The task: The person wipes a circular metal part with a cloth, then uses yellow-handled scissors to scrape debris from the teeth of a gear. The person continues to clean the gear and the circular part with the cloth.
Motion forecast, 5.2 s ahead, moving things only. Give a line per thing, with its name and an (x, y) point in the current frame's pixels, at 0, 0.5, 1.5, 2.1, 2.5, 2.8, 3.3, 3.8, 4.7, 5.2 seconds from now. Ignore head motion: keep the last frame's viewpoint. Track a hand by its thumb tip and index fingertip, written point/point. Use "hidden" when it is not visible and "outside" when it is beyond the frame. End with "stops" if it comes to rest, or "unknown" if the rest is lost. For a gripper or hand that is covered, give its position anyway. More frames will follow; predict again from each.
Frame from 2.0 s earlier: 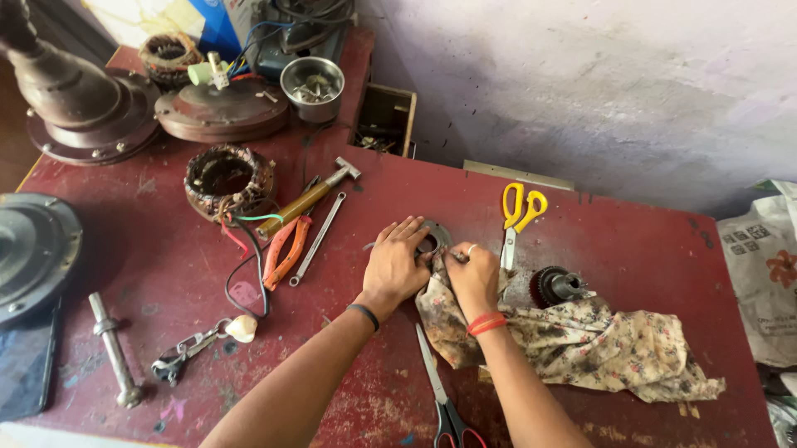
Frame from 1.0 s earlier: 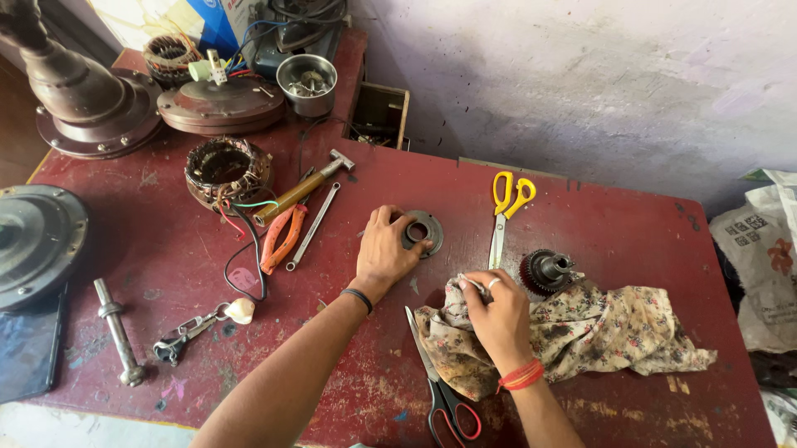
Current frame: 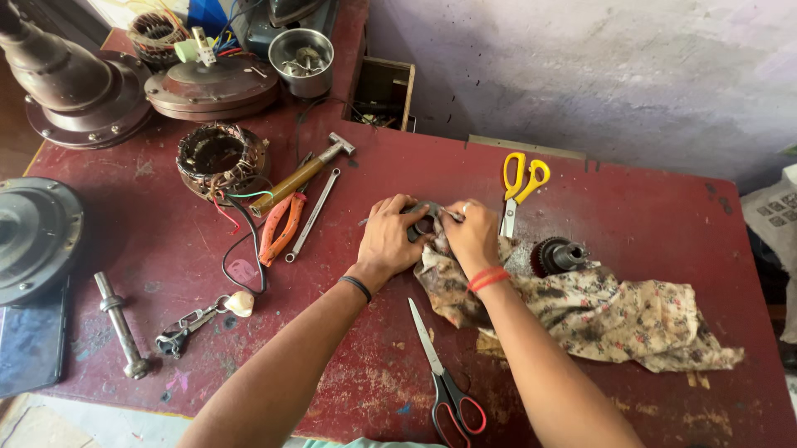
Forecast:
stained floral cloth: (570, 314) (574, 319) (577, 308) (577, 314) (575, 311) (575, 315) (583, 325) (574, 313) (573, 323) (570, 319)
left hand: (430, 238)/(427, 208) (433, 238)/(428, 211) (434, 235)/(432, 207) (434, 235)/(432, 208) (433, 235)/(432, 208) (436, 234)/(429, 206) (437, 233)/(429, 207) (436, 242)/(430, 206) (436, 247)/(432, 194) (430, 245)/(424, 189)
right hand: (443, 212)/(447, 209) (449, 232)/(454, 232) (449, 215)/(454, 215) (449, 217)/(455, 219) (448, 215)/(454, 218) (447, 240)/(452, 241) (474, 259)/(475, 258) (454, 232)/(458, 224) (477, 245)/(481, 238) (450, 236)/(452, 228)

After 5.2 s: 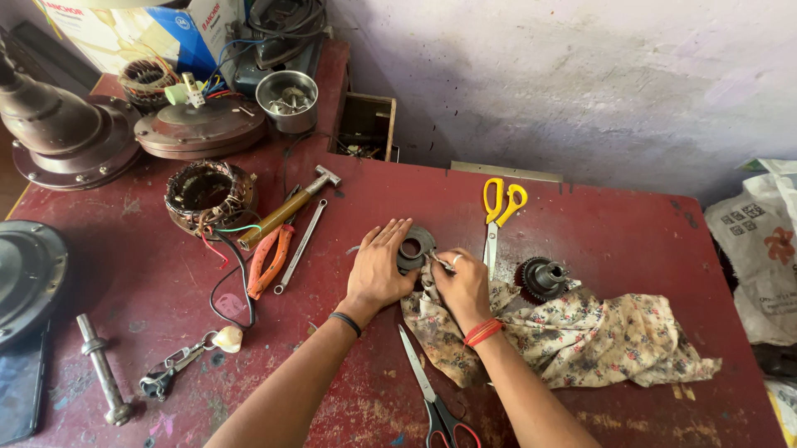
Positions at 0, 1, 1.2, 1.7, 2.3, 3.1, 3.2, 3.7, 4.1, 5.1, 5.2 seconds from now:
left hand: (416, 272)/(407, 218) (413, 272)/(404, 223) (416, 271)/(403, 222) (403, 273)/(404, 224) (389, 255)/(394, 231) (385, 249)/(395, 232) (392, 250)/(394, 233) (413, 262)/(410, 237) stops
right hand: (435, 262)/(436, 254) (426, 233)/(429, 228) (433, 251)/(435, 248) (420, 229)/(422, 225) (448, 283)/(452, 279) (404, 301)/(405, 299) (428, 277)/(426, 270) (434, 236)/(434, 232) (439, 262)/(441, 257) (437, 250)/(441, 244) (432, 237)/(436, 232)

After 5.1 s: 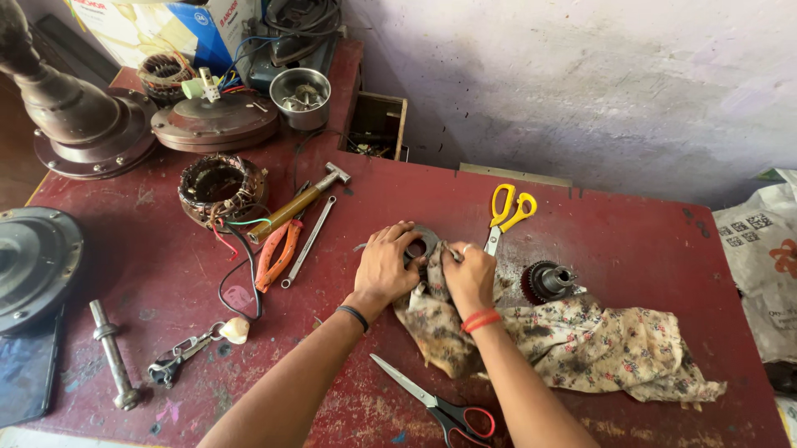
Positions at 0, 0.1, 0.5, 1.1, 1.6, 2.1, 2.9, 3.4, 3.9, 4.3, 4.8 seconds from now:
left hand: (419, 261)/(418, 236) (418, 261)/(419, 236) (429, 258)/(411, 224) (422, 263)/(413, 223) (418, 253)/(407, 224) (411, 256)/(410, 228) (407, 261)/(409, 233) (398, 240)/(398, 221) (402, 244)/(404, 226) (405, 242)/(405, 228) (415, 254)/(413, 235)
right hand: (446, 248)/(450, 243) (441, 235)/(446, 231) (448, 276)/(451, 270) (476, 274)/(481, 268) (436, 250)/(437, 240) (432, 236)/(432, 231) (427, 231)/(429, 227) (477, 293)/(472, 272) (466, 304)/(473, 300) (706, 282)/(690, 266) (462, 301)/(441, 260)

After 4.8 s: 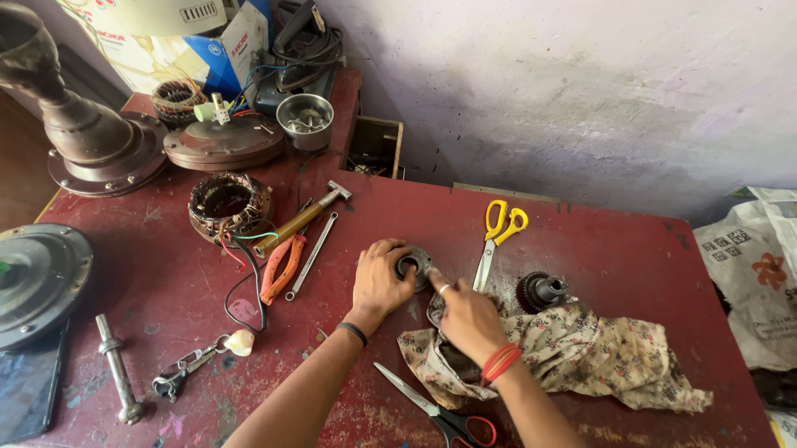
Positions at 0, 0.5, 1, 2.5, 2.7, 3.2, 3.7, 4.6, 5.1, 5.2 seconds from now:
stained floral cloth: (550, 352) (547, 354) (550, 361) (548, 353) (538, 350) (535, 351) (534, 356) (530, 347) stops
circular metal plate with center hole: (411, 268) (409, 266) (410, 266) (404, 260) (404, 260) (400, 252) stops
yellow-handled scissors: (493, 241) (493, 241) (493, 241) (493, 241) (493, 241) (490, 242) (503, 238) (503, 211) (477, 238) (478, 239)
left hand: (410, 268)/(408, 250) (409, 273)/(408, 253) (418, 270)/(393, 235) (413, 273)/(381, 232) (413, 271)/(389, 233) (408, 281)/(418, 253) (429, 309)/(420, 314) (388, 291)/(388, 285) (419, 296)/(416, 271) (411, 298)/(417, 280)
right hand: (456, 313)/(435, 274) (447, 318)/(430, 279) (453, 318)/(438, 283) (433, 320)/(425, 295) (472, 288)/(479, 314) (470, 272)/(489, 282) (468, 260)/(471, 265) (479, 226)/(470, 231) (441, 264)/(441, 263) (444, 264)/(444, 261)

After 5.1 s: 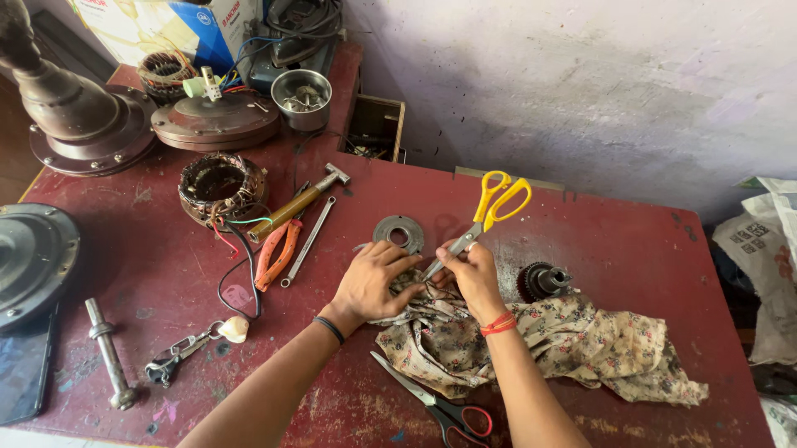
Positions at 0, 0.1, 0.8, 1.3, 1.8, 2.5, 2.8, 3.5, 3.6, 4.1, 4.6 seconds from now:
yellow-handled scissors: (479, 225) (480, 227) (496, 218) (498, 244) (494, 237) (450, 309) (446, 314) (493, 252) (495, 246) (487, 256) (483, 269)
left hand: (418, 284)/(416, 259) (410, 286)/(417, 267) (414, 264)/(391, 218) (413, 262)/(401, 219) (408, 256)/(405, 221) (405, 266)/(404, 218) (406, 266)/(404, 218) unknown
right hand: (441, 251)/(441, 250) (445, 252)/(444, 248) (453, 225)/(453, 228) (428, 233)/(433, 232) (426, 240)/(429, 230) (414, 272)/(417, 262) (414, 271)/(419, 270) (427, 250)/(431, 248) (430, 239)/(433, 239) (425, 238)/(425, 241) (423, 248)/(427, 251)

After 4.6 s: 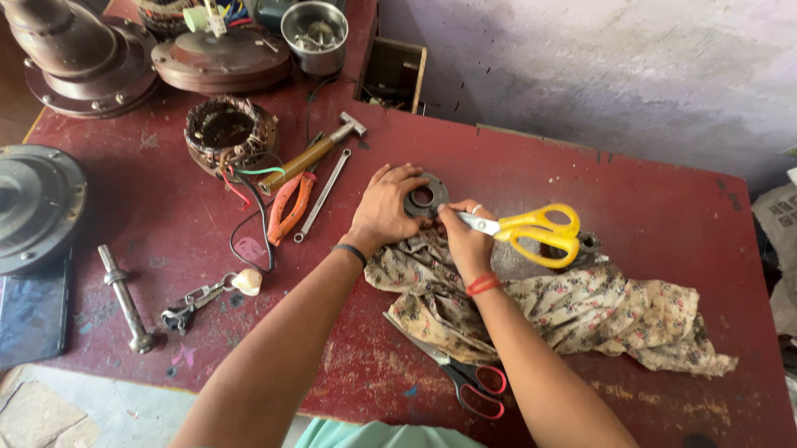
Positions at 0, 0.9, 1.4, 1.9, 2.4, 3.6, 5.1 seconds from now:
stained floral cloth: (538, 309) (538, 309) (541, 300) (542, 299) (548, 295) (531, 318) (534, 325)
circular metal plate with center hole: (423, 197) (423, 197) (425, 201) (425, 194) (419, 191) (410, 205) (376, 207)
yellow-handled scissors: (507, 231) (529, 206) (520, 199) stops
left hand: (426, 222)/(424, 180) (403, 186)/(405, 165) (428, 219)/(428, 174) (412, 191)/(408, 165) (416, 199)/(418, 182) (438, 270)/(449, 242) (400, 227)/(343, 160)
right hand: (444, 208)/(447, 211) (523, 224)/(539, 218) (470, 230)/(470, 234) (449, 213)/(473, 209) (444, 208)/(442, 189) (552, 278)/(552, 263) (449, 193)/(457, 189)

